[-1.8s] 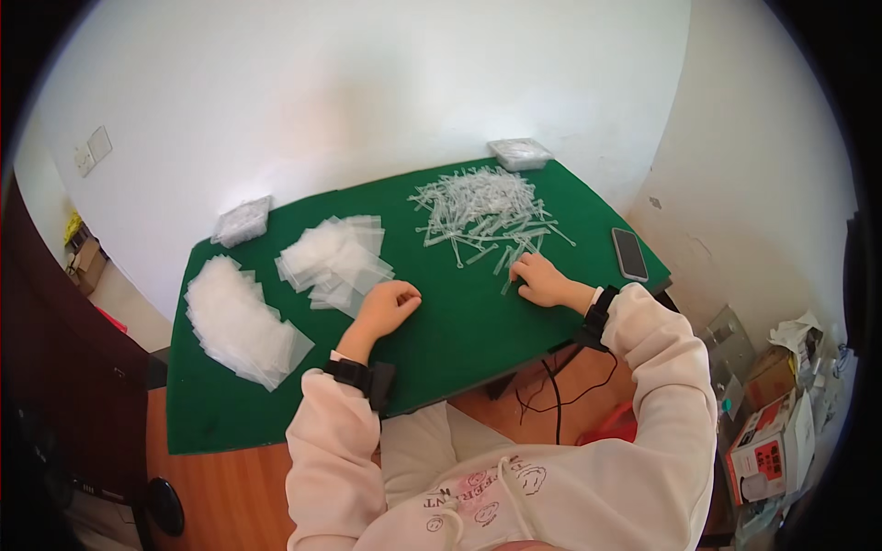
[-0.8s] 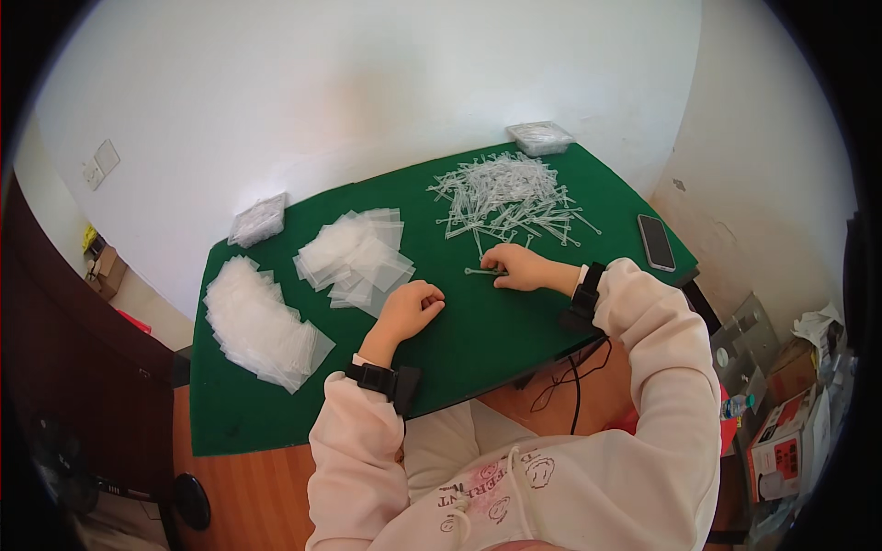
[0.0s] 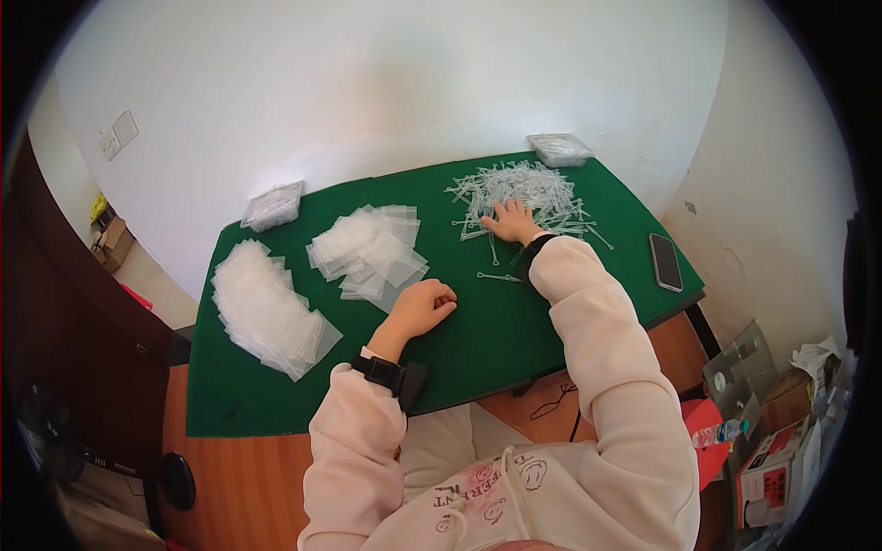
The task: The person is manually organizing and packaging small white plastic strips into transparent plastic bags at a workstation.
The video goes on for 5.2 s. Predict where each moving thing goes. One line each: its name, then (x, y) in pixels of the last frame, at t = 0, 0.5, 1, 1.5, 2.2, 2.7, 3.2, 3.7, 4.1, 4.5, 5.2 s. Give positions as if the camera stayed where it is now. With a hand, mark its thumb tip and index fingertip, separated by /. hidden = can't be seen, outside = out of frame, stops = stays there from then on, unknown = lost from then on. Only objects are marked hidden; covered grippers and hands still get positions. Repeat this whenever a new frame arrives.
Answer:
bunch of white plastic strips: (488, 236) (466, 246) (459, 283) (452, 295) (459, 291) (462, 298) (463, 302) stops
left hand: (452, 306)/(449, 301) (454, 306)/(451, 301) (441, 288)/(439, 279) (445, 305)/(442, 297) (451, 300)/(437, 278) (460, 305)/(458, 286) (456, 301)/(456, 283) (455, 276)/(452, 267) (453, 272)/(454, 268) (420, 270)/(424, 266) (419, 267)/(425, 269)
right hand: (482, 221)/(497, 202) (475, 264)/(470, 246) (478, 285)/(463, 272) (450, 297)/(439, 263) (467, 273)/(469, 241) (471, 289)/(464, 284) (483, 267)/(475, 263) (489, 262)/(486, 260) (494, 258)/(494, 256) (479, 253)/(475, 253) (474, 260)/(469, 256)

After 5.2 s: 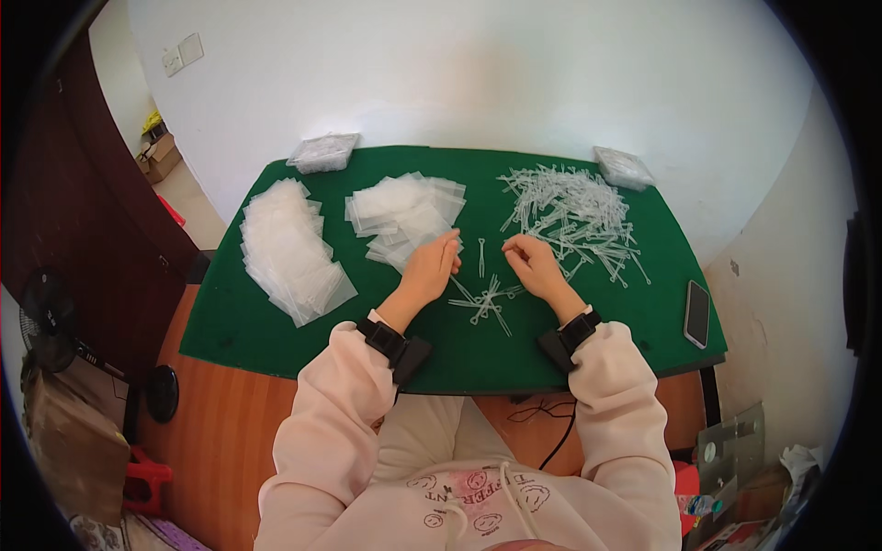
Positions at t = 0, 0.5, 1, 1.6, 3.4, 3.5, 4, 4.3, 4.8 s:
bunch of white plastic strips: (485, 302) (484, 303) (491, 297) (496, 290) (500, 296) (500, 295) (500, 284) stops
left hand: (453, 245)/(460, 249) (460, 283)/(465, 280) (454, 272)/(440, 267) (473, 282)/(465, 279) (484, 313)/(480, 306) (486, 315)/(483, 308) (479, 262)/(486, 271) (472, 254)/(482, 260) (470, 260)/(478, 258)
right hand: (510, 254)/(507, 248) (492, 302)/(488, 300) (514, 257)/(511, 249) (513, 248)/(505, 243) (518, 258)/(517, 255) (516, 257)/(515, 254) (511, 250)/(503, 253) stops

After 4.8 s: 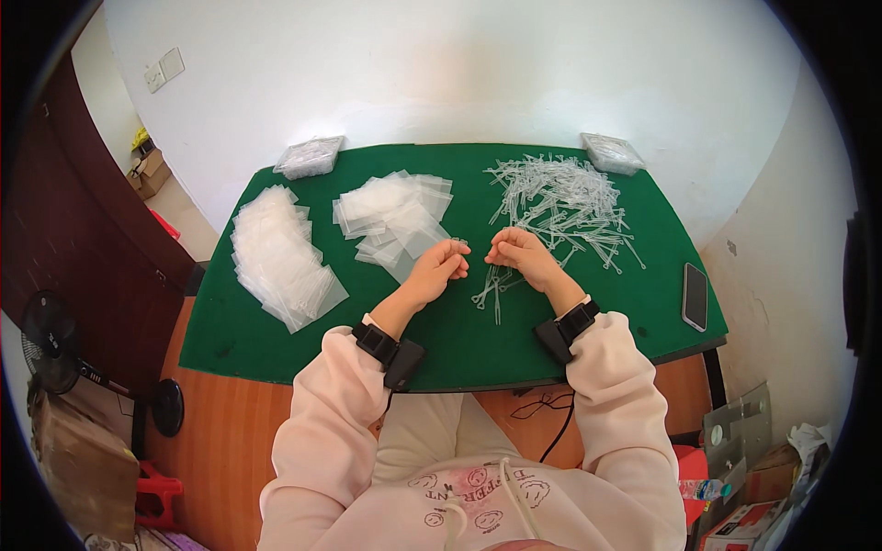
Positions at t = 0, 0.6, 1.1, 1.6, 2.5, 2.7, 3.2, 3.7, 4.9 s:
bunch of white plastic strips: (491, 275) (491, 287) (489, 275) (500, 254) (503, 257) (500, 257) (503, 259) (497, 261) (462, 259)
left hand: (460, 256)/(467, 253) (475, 296)/(484, 295) (474, 280)/(476, 272) (456, 247)/(462, 253) (470, 266)/(477, 266) (470, 282)/(475, 280) (474, 271)/(472, 267) (461, 243)/(470, 249) (464, 244)/(473, 256)
right hand: (499, 243)/(493, 242) (503, 287)/(499, 284) (507, 271)/(505, 268) (505, 248)/(497, 251) (504, 242)/(497, 246) (508, 259)/(507, 260) (506, 269)/(506, 267) (496, 251)/(487, 247) (465, 268)/(466, 256)

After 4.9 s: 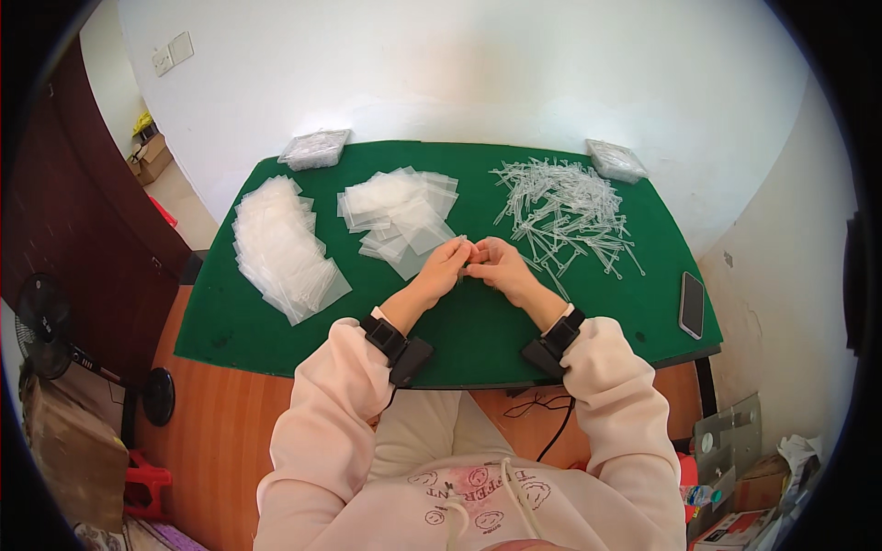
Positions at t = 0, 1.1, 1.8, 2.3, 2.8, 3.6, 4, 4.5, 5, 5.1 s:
bunch of white plastic strips: (466, 258) (462, 258) (467, 264) (478, 260) (492, 251) (478, 261) (479, 260) (485, 252) stops
clear zip bag: (419, 240) (419, 240) (419, 240) (424, 240) (434, 245) (432, 253) (433, 247) (438, 248) (449, 259) (453, 261)
left hand: (468, 243)/(477, 255) (467, 251)/(472, 253) (433, 232)/(431, 225) (432, 255)/(425, 254) (415, 245)/(424, 244) (453, 275)/(438, 238) (455, 261)/(443, 225) (457, 265)/(452, 219) (469, 282)/(473, 231) (474, 283)/(476, 231)
right hand: (468, 267)/(469, 255) (454, 262)/(457, 252) (457, 251)/(455, 251) (466, 240)/(464, 244) (487, 225)/(481, 235) (460, 247)/(463, 253) (462, 253)/(466, 256) (468, 241)/(471, 242) stops

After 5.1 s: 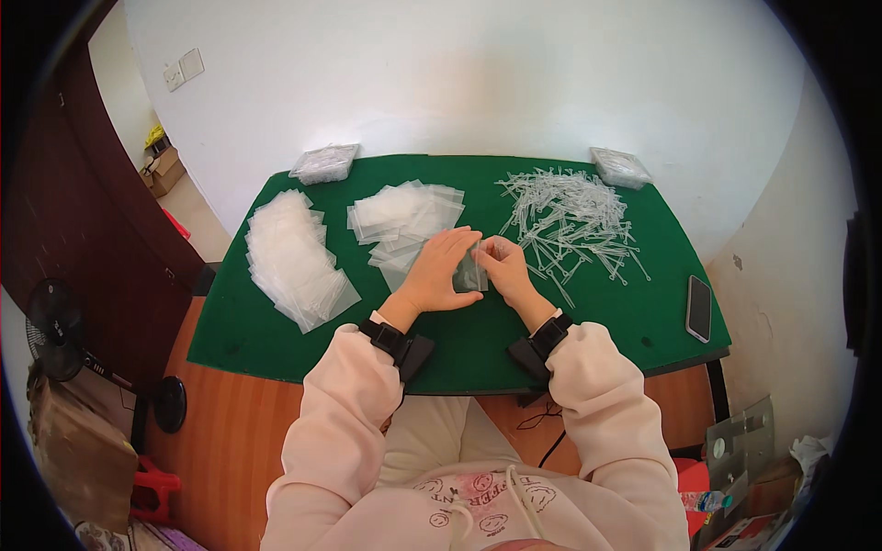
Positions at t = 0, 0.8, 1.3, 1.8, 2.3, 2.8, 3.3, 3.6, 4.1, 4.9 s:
bunch of white plastic strips: (491, 263) (484, 266) (520, 248) (495, 261) (477, 270) (447, 276) (467, 252) (467, 255) (466, 258) (455, 288)
clear zip bag: (456, 270) (457, 263) (453, 267) (455, 270) (451, 271) (446, 272) (468, 240) (467, 242) (468, 247) (458, 282)
right hand: (474, 255)/(477, 255) (461, 274)/(469, 269) (538, 220)/(518, 230) (512, 234)/(501, 251) (490, 239)/(483, 244) (468, 259)/(460, 261) (475, 256)/(478, 253) (479, 254)/(483, 252) (482, 250)/(485, 252) (482, 252)/(484, 262)

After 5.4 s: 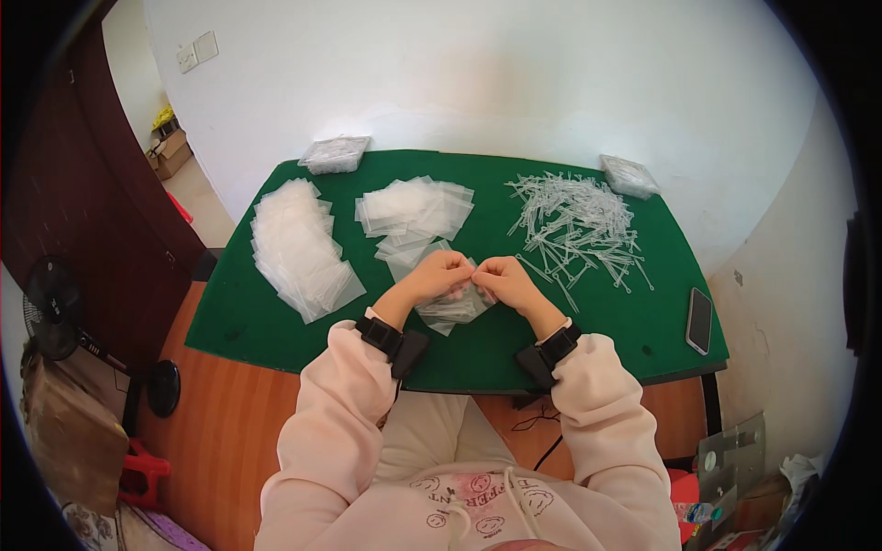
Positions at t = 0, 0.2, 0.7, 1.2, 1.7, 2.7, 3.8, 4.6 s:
bunch of white plastic strips: (452, 306) (456, 305) (458, 296) (481, 307) (486, 305) (502, 281) (478, 305) (492, 271)
clear zip bag: (453, 298) (457, 299) (460, 289) (481, 300) (486, 296) (504, 276) (479, 298) (495, 264)
left hand: (471, 269)/(467, 279) (472, 265)/(471, 273) (454, 254)/(454, 260) (469, 272)/(466, 279) (471, 270)/(466, 273) (449, 264)/(442, 264) (470, 270)/(459, 274) (454, 255)/(448, 258)
right hand: (473, 276)/(475, 283) (476, 273)/(477, 280) (484, 265)/(488, 273) (483, 262)/(486, 268) (491, 258)/(494, 264) (511, 255)/(515, 255) (494, 266)/(499, 268) (516, 243)/(515, 248)

